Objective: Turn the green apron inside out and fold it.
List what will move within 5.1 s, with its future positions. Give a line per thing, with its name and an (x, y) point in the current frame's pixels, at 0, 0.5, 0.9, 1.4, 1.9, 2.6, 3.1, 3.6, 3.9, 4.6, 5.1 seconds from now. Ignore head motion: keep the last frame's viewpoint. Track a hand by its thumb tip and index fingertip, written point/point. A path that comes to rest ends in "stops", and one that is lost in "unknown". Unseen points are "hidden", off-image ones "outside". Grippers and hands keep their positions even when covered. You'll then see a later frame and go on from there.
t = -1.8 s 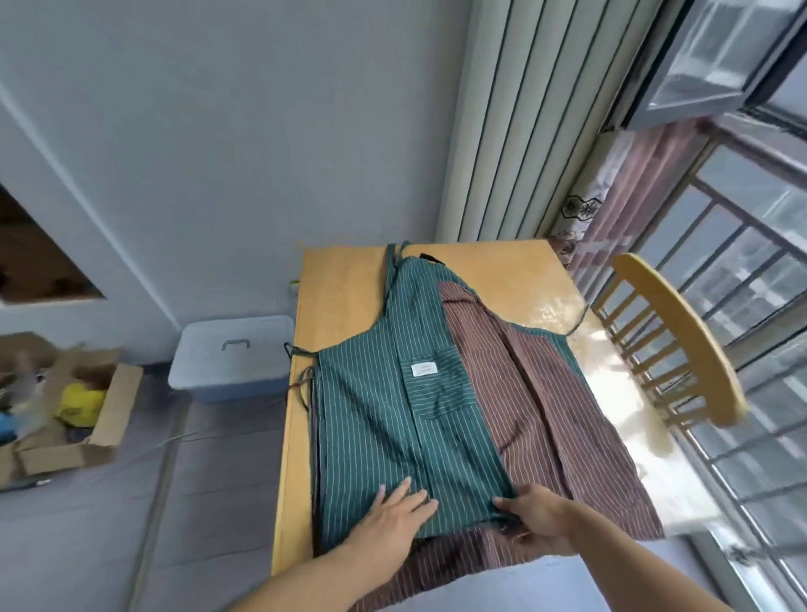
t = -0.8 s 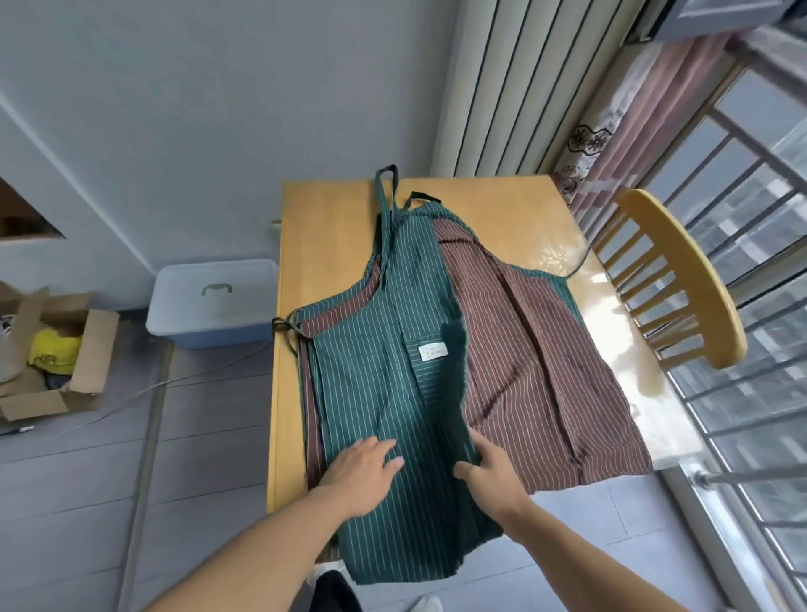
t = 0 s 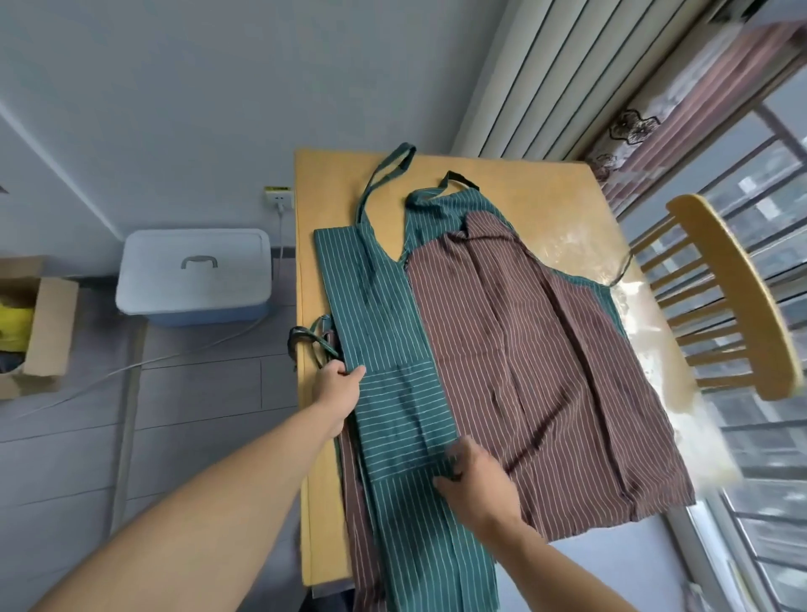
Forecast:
green pinstriped apron: (401, 410) (399, 414) (404, 428) (430, 474) (482, 557) (422, 464) (388, 397) (382, 410) (385, 400) (454, 480) (456, 483)
left hand: (359, 365)/(351, 372) (313, 365)/(327, 351) (234, 383)/(236, 384) outside/(468, 529) outside/(504, 577) (373, 382)/(353, 360) (346, 323)/(336, 317) (339, 319)/(320, 293) (398, 455)/(400, 433) (448, 516)/(394, 470) (422, 493)/(402, 491)
right hand: (434, 480)/(446, 453) (452, 532)/(469, 515) (459, 562)/(470, 541) (510, 580)/(505, 523) outside (440, 367)/(445, 376) (405, 307)/(402, 330) (400, 476)/(400, 435) (441, 529)/(409, 470) (489, 455)/(491, 469) (481, 460)/(479, 442)

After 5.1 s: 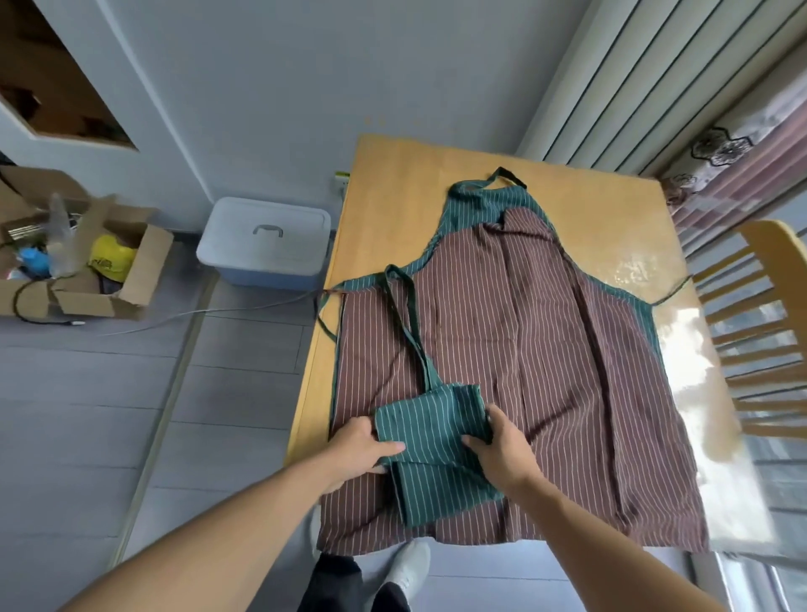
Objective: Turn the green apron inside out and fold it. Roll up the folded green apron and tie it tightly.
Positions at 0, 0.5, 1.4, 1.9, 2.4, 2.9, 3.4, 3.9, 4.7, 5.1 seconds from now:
green pinstriped apron: (436, 452) (439, 450) (434, 455) (430, 448) (433, 452) (426, 445) (436, 465) (479, 388) (505, 373) (538, 369)
left hand: (401, 450)/(382, 444) (393, 427)/(384, 434) (408, 459)/(393, 430) (403, 422)/(378, 406) (404, 430)/(404, 430) (394, 420)/(376, 409) (444, 464)/(438, 451) (471, 374)/(471, 374) (487, 363)/(487, 364) (514, 307)/(466, 302)
right hand: (466, 438)/(469, 421) (491, 417)/(499, 382) (456, 489)/(461, 468) (480, 426)/(484, 427) (468, 414)/(479, 419) (454, 431)/(475, 450) (465, 434)/(471, 419) (479, 395)/(478, 386) (516, 396)/(524, 345) (541, 385)/(544, 353)

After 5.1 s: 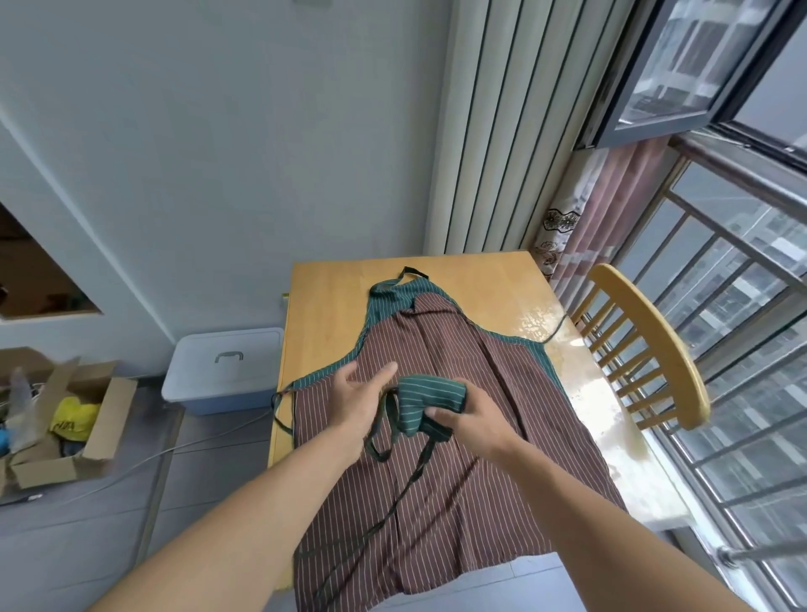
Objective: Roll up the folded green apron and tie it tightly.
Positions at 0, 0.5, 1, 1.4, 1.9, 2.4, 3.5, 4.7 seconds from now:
green pinstriped apron: (426, 404) (418, 401) (403, 381) (394, 379) (420, 415) (397, 354) (405, 430) (382, 379)
left hand: (397, 364)/(372, 370) (428, 431)/(414, 395) (407, 380)/(409, 378) (397, 394)/(383, 367) (405, 433)/(416, 391) (398, 362)/(401, 343) (400, 442)/(402, 419) (390, 362)/(393, 376)
right hand: (428, 414)/(430, 392) (423, 395)/(418, 382) (437, 378)/(432, 388) (433, 402)/(434, 405) (426, 362)/(433, 371) (439, 362)/(411, 394) (405, 384)/(433, 399) (452, 422)/(429, 400)

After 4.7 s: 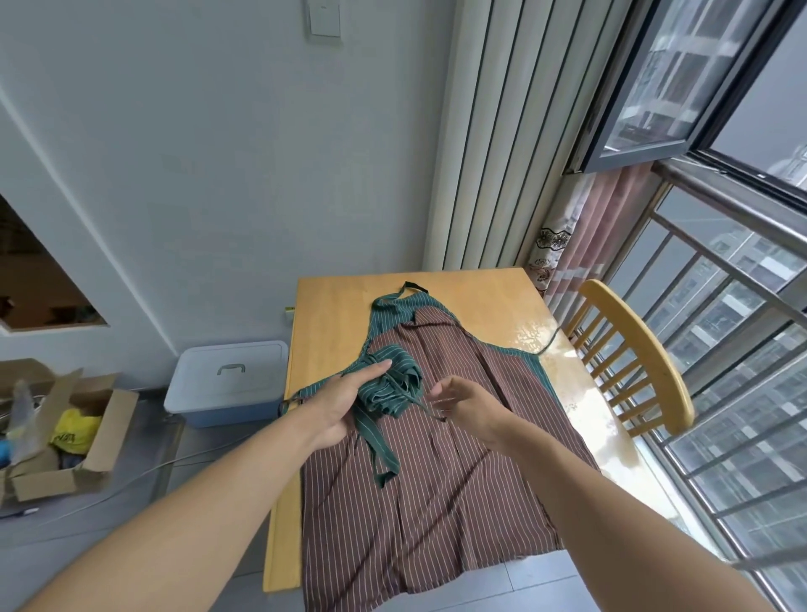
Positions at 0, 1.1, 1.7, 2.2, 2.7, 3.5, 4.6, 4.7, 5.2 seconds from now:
green pinstriped apron: (388, 382) (376, 398) (400, 407) (400, 447) (400, 445) (405, 443) (396, 442) stops
left hand: (396, 365)/(398, 380) (372, 374)/(368, 398) (406, 401)/(387, 404) (381, 448)/(387, 438) (388, 446)/(390, 441) (415, 435)/(416, 432) (386, 415)/(380, 430) (386, 414)/(377, 431) (385, 424)/(387, 427)
right hand: (453, 423)/(431, 402) (380, 429)/(398, 399) (404, 401)/(422, 401) (409, 430)/(418, 429) (405, 430)/(416, 431) (418, 434)/(417, 426) (395, 441)/(396, 441) (396, 441)/(395, 439) (397, 425)/(397, 428)

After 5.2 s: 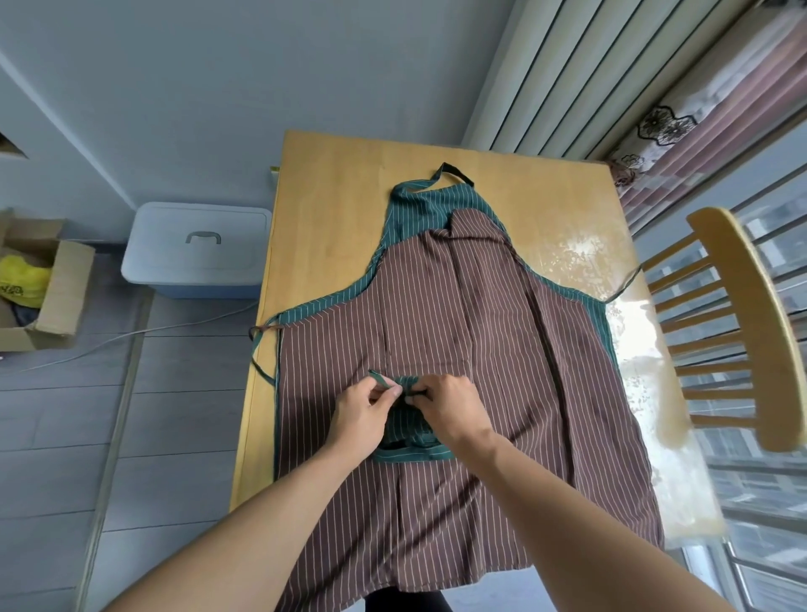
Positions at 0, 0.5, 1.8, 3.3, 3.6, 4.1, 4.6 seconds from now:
left hand: (394, 387)/(398, 391) (403, 394)/(403, 397) (417, 384)/(412, 399) (415, 387)/(413, 405) (413, 382)/(402, 391) (417, 383)/(414, 403) (413, 383)/(411, 396)
right hand: (412, 393)/(411, 394) (421, 385)/(438, 401) (459, 405)/(471, 414) (422, 410)/(426, 400) (430, 403)/(419, 396) (427, 408)/(412, 401) (425, 401)/(419, 398)

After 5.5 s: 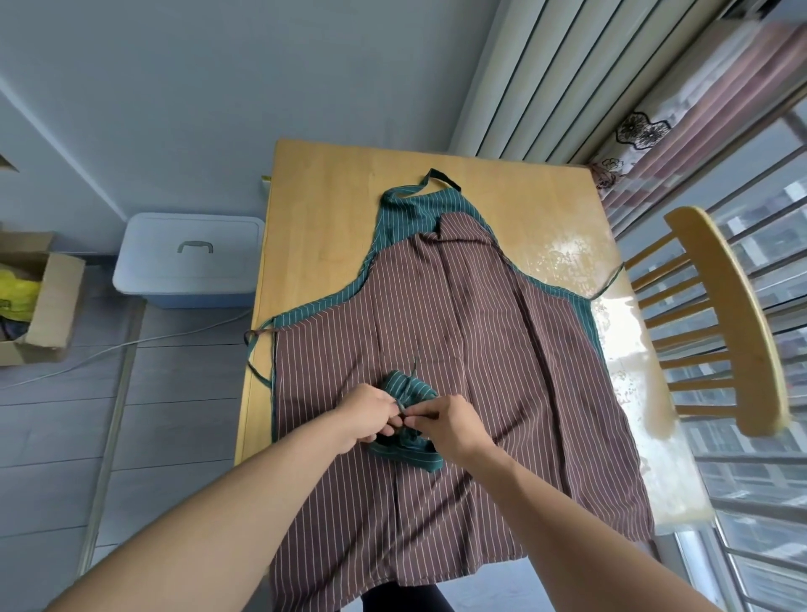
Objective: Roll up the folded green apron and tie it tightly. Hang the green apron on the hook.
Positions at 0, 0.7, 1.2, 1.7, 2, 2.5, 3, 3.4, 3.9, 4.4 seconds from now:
green pinstriped apron: (406, 416) (411, 413) (411, 414) (400, 379) (422, 393) (679, 526) hidden hidden hidden hidden
left hand: (393, 407)/(398, 409) (385, 392)/(377, 409) (402, 395)/(388, 396) (414, 413)/(406, 375) (442, 439)/(430, 374) (711, 569)/(688, 546) unknown
right hand: (409, 419)/(403, 416) (453, 411)/(460, 425) (417, 403)/(439, 383) (423, 359)/(417, 368) (450, 385)/(444, 386) outside outside unknown

